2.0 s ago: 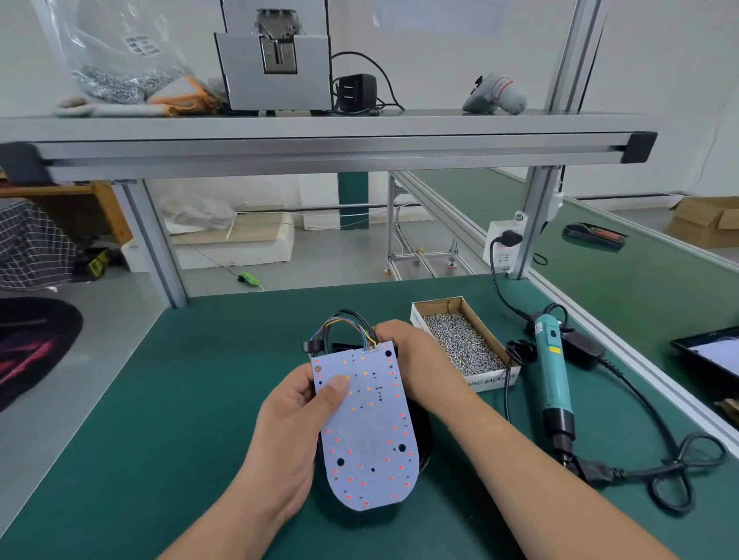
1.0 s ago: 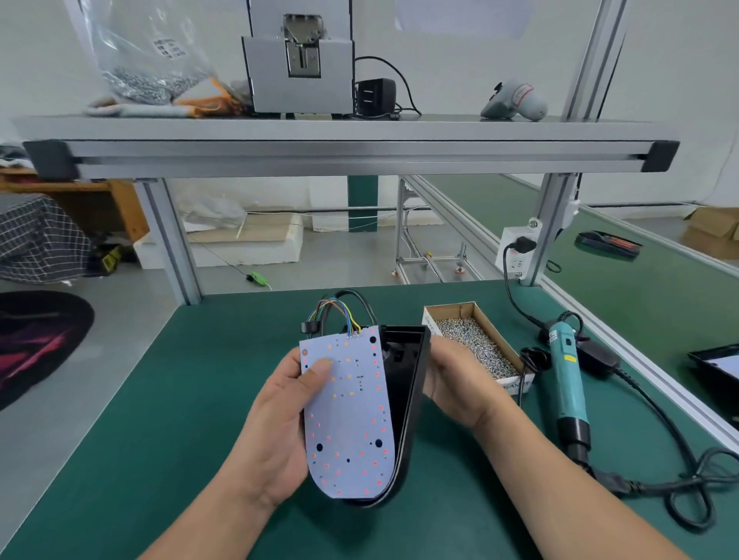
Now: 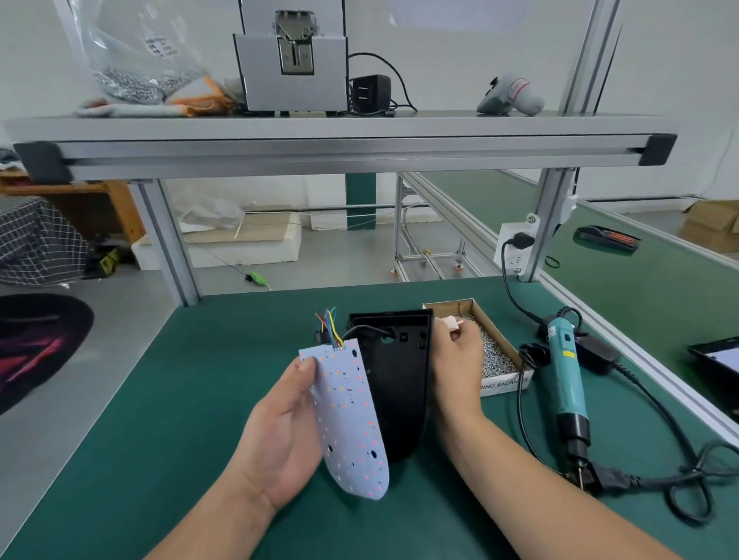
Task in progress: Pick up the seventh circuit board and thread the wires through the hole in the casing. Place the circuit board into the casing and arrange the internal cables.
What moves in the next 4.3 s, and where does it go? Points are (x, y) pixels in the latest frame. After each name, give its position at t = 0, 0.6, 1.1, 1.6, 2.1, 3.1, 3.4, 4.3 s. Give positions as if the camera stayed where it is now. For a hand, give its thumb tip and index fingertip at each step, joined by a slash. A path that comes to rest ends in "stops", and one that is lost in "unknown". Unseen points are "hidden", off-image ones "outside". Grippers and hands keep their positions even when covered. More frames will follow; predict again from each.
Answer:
white LED circuit board: (348, 418) (335, 419) (334, 431) (309, 416) (335, 433) (309, 411) (332, 418) (363, 439)
black plastic casing: (393, 387) (380, 407) (373, 422) (349, 419) (375, 433) (326, 413) (344, 418) (364, 440)
black cable with white connector: (387, 333) (405, 319) (411, 360) (421, 317) (414, 320) (400, 326) (422, 324) (356, 314)
left hand: (318, 359)/(344, 352) (312, 364)/(343, 359) (318, 361)/(346, 361) (290, 351)/(316, 346) (319, 363)/(341, 362) (283, 349)/(301, 343) (295, 362)/(323, 355) (338, 382)/(346, 384)
right hand: (433, 322)/(440, 334) (399, 324)/(396, 318) (386, 387)/(393, 378) (467, 319)/(449, 316) (364, 377)/(340, 375) (415, 343)/(423, 357) (458, 333)/(441, 319) (406, 378)/(380, 354)

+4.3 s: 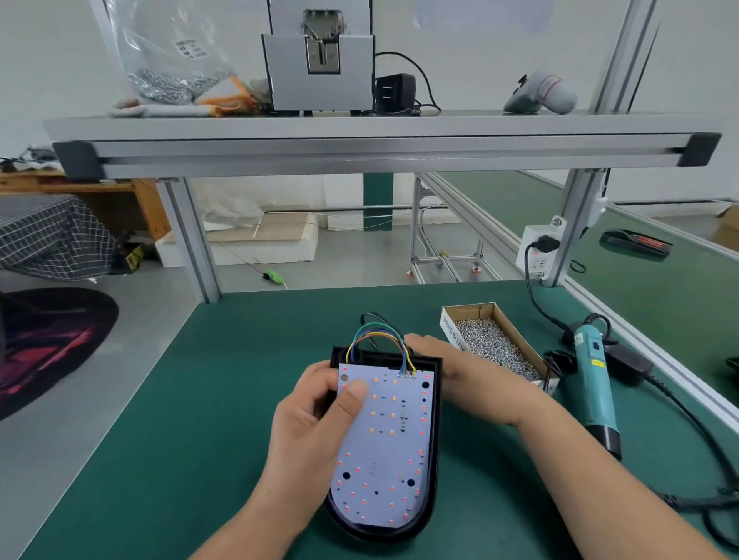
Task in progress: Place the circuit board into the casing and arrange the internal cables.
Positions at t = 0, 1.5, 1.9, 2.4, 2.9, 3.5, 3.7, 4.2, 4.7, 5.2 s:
white LED circuit board: (383, 443) (420, 436) (437, 437) (426, 432) (420, 421) (419, 404) (421, 395) (451, 367) (461, 403) (478, 399)
black plastic casing: (385, 445) (398, 439) (407, 438) (399, 436) (393, 430) (400, 431) (407, 432) (416, 434) (406, 427) (380, 414)
black cable with white connector: (375, 315) (418, 304) stops
left hand: (360, 384)/(366, 386) (368, 381)/(366, 348) (368, 382)/(373, 354) (368, 378)/(382, 362) (363, 379)/(378, 361) (370, 380)/(380, 367) (374, 383)/(382, 368) (381, 384)/(382, 362) (366, 377)/(376, 363) (338, 371)/(352, 359)
right hand: (425, 382)/(399, 356) (400, 323)/(404, 338) (383, 345)/(382, 340) (387, 344)/(375, 342) (372, 333)/(370, 335) (363, 342)/(369, 345) (367, 345)/(387, 331) (364, 341)/(379, 339) (366, 347)/(360, 351) (353, 359)/(349, 353)

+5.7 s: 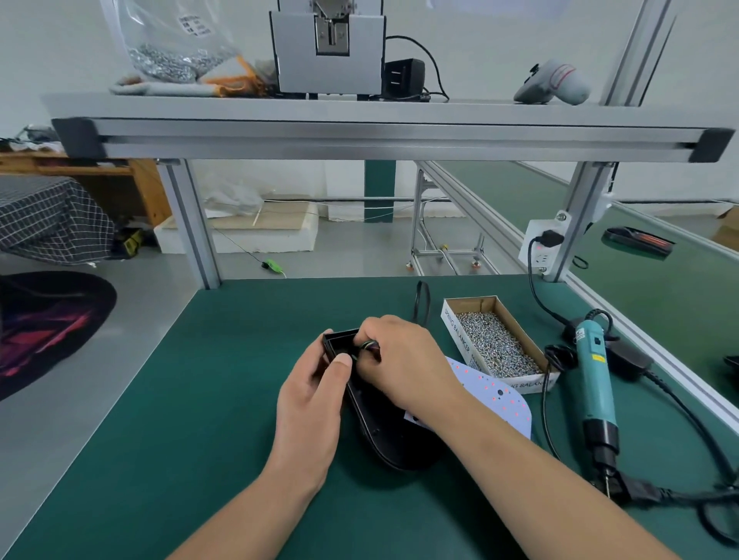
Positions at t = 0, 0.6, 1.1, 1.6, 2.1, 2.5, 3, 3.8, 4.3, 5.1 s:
white LED circuit board: (483, 397) (458, 423) (454, 425) (454, 428) (464, 414) (451, 406) (418, 404) (398, 406) (399, 409) (396, 423)
black plastic casing: (386, 404) (390, 407) (390, 410) (393, 409) (393, 404) (395, 403) (395, 405) (398, 410) (401, 412) (393, 425)
black cable with white connector: (421, 296) (421, 296) (421, 296) (421, 296) (421, 296) (421, 296) (421, 296) (421, 296) (421, 296) (443, 284)
left hand: (344, 358)/(354, 335) (351, 357)/(363, 347) (350, 363)/(353, 332) (353, 366)/(364, 338) (353, 360)/(361, 339) (353, 361)/(360, 333) (357, 360)/(372, 339) (353, 367)/(370, 341) (365, 368)/(363, 338) (365, 367)/(370, 343)
right hand: (363, 353)/(355, 346) (364, 357)/(371, 367) (358, 354)/(364, 362) (363, 363)/(372, 377) (412, 334)/(405, 318) (440, 348)/(449, 359) (427, 345)/(419, 331) (418, 352)/(411, 337) (409, 349)/(416, 334) (408, 394)/(396, 399)

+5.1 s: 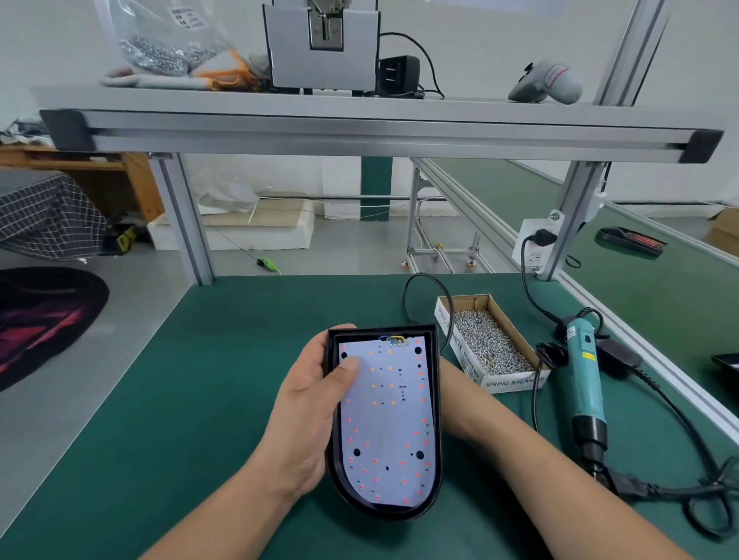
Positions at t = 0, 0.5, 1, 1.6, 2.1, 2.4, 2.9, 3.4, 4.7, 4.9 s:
white LED circuit board: (387, 419) (384, 422) (378, 420) (374, 417) (326, 405) (350, 412) (326, 416) (352, 435) (377, 438) (378, 433)
black plastic casing: (385, 421) (383, 426) (378, 424) (374, 419) (338, 400) (357, 415) (339, 417) (360, 433) (373, 443) (373, 439)
black cable with white connector: (434, 281) (431, 279) (437, 293) (437, 293) (435, 299) (418, 305) (418, 309) (415, 302) stops
left hand: (357, 363)/(362, 340) (373, 367)/(357, 349) (367, 363)/(357, 346) (360, 359)/(351, 344) (324, 345)/(352, 342) (341, 353)/(368, 358) (316, 344)/(351, 343) (346, 364)/(374, 363) (361, 388)/(364, 374) (359, 382)/(363, 373)
right hand: (400, 391)/(388, 396) (409, 391)/(394, 397) (384, 357)/(384, 325) (384, 356)/(386, 349) (388, 368)/(382, 373) (382, 372)/(373, 382) (378, 381)/(389, 383) (391, 381)/(397, 384) (406, 366)/(406, 380) (409, 364)/(404, 382)

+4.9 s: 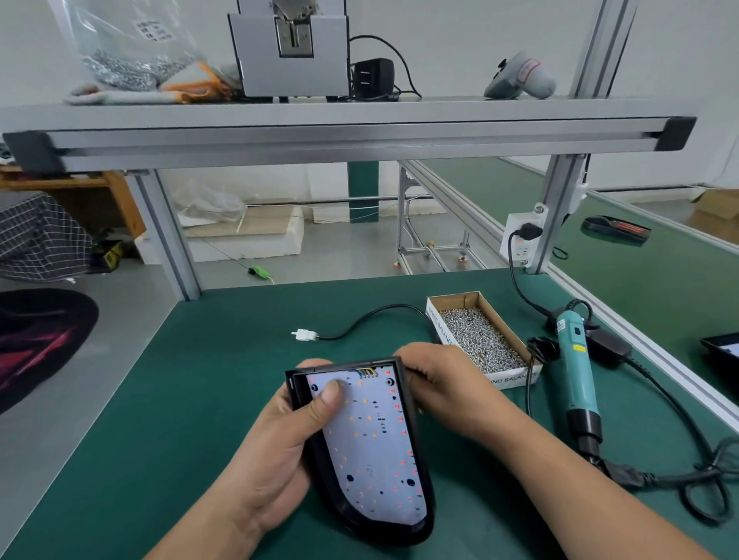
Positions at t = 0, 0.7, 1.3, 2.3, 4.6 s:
white LED circuit board: (371, 442) (366, 429) (363, 437) (353, 432) hidden
black plastic casing: (366, 449) (362, 436) (360, 443) (350, 438) (326, 444)
left hand: (347, 393)/(353, 381) (339, 379)/(354, 367) (339, 380)/(356, 363) (321, 380)/(342, 357) (335, 388)/(351, 376)
right hand: (399, 370)/(395, 389) (391, 381)/(391, 389) (389, 372)/(391, 385) (385, 368)/(391, 381) (364, 366)/(362, 379)

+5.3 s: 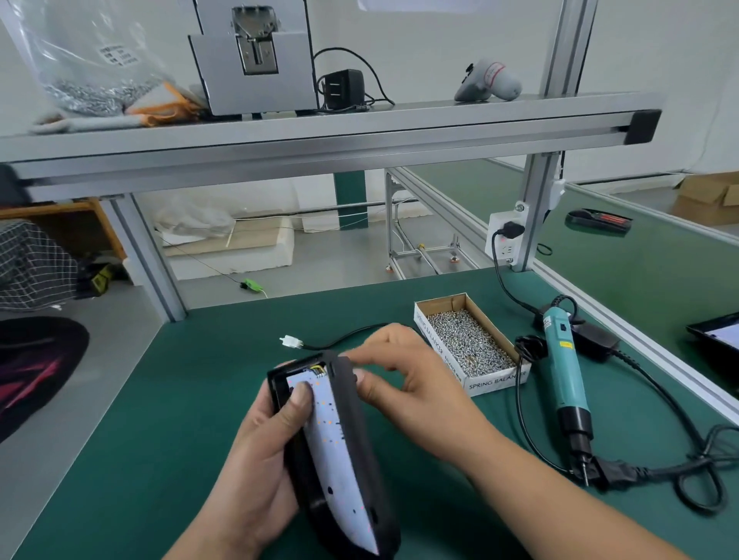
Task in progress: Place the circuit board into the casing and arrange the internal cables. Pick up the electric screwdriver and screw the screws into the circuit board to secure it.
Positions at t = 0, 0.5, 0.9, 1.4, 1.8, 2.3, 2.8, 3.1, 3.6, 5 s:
white LED circuit board: (333, 455) (346, 438) (340, 435) (345, 439) (328, 446) (362, 465) stops
black plastic casing: (341, 458) (342, 415) (340, 415) (340, 441) (326, 445) (363, 462) (356, 460) stops
black cable with white connector: (375, 327) (371, 321) (368, 321) (374, 318) (405, 334) (409, 350) (433, 361) stops
teal electric screwdriver: (567, 374) (567, 374) (567, 374) (567, 374) (567, 374) (567, 374) (567, 374) (592, 365) (639, 354) (687, 336)
left hand: (310, 385)/(322, 368) (335, 410)/(320, 366) (336, 408)/(328, 377) (314, 383)/(316, 370) (307, 395)/(303, 390) (331, 409)/(323, 384) (330, 405)/(309, 356) (330, 401)/(305, 357) (442, 360)/(444, 364) (479, 358)/(486, 366)
right hand: (351, 370)/(340, 365) (362, 401)/(342, 369) (362, 402)/(343, 372) (408, 344)/(385, 331) (418, 406)/(421, 403) (425, 374)/(428, 381) (535, 383)/(584, 382) (569, 367)/(569, 373) (580, 333)/(581, 338) (609, 331)/(604, 325)

